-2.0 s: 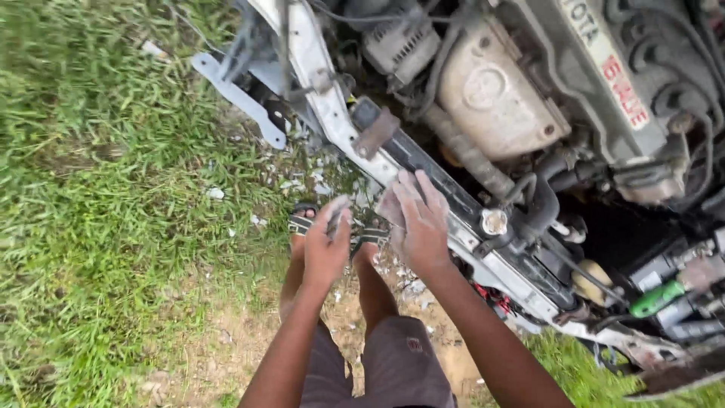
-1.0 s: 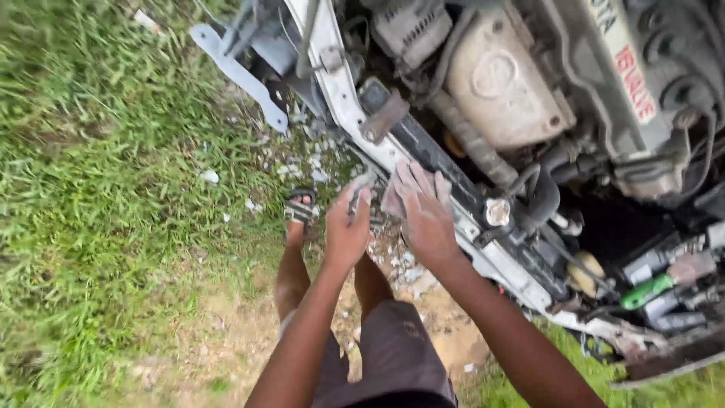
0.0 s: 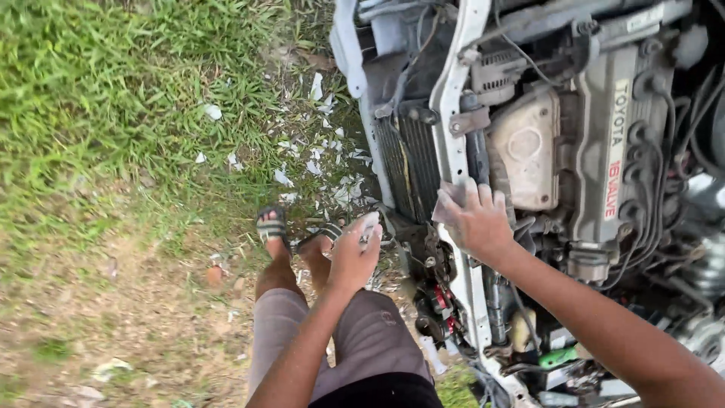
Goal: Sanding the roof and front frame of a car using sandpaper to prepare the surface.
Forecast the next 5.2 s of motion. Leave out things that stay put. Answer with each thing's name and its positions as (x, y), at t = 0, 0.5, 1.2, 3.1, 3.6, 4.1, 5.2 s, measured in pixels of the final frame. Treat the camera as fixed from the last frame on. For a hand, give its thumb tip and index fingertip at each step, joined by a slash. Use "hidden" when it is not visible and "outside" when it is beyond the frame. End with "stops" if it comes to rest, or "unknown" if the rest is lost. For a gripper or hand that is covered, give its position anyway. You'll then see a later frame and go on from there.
folded dusty sandpaper: (450, 204) (442, 150) (444, 164) outside outside outside hidden
left hand: (378, 230)/(374, 215) (380, 213)/(384, 201) (395, 218)/(397, 205) outside unknown
right hand: (450, 221)/(441, 194) (448, 161)/(456, 155) (444, 176)/(452, 171) outside unknown

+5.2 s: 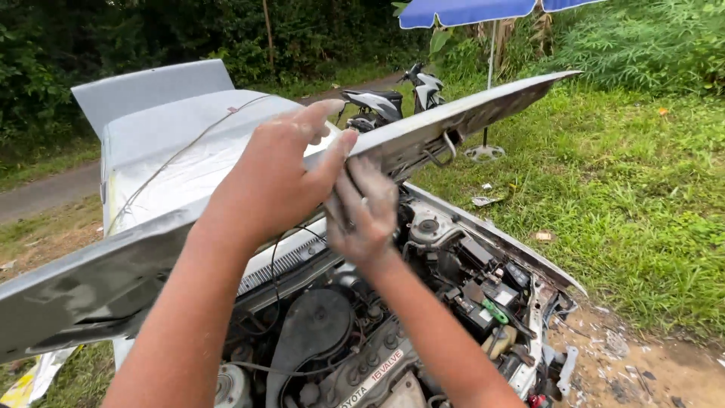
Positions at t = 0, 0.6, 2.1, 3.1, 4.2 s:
folded dusty sandpaper: (353, 176) (397, 152) (413, 314) (721, 368) (633, 167)
left hand: (353, 136)/(341, 102) (361, 142)/(351, 101) (378, 167)/(357, 119) (714, 366)/(703, 360) (632, 176)/(619, 170)
right hand: (342, 185)/(346, 176) (382, 172)/(388, 153) (420, 321)/(419, 317) (723, 355)/(703, 356) (640, 166)/(634, 159)

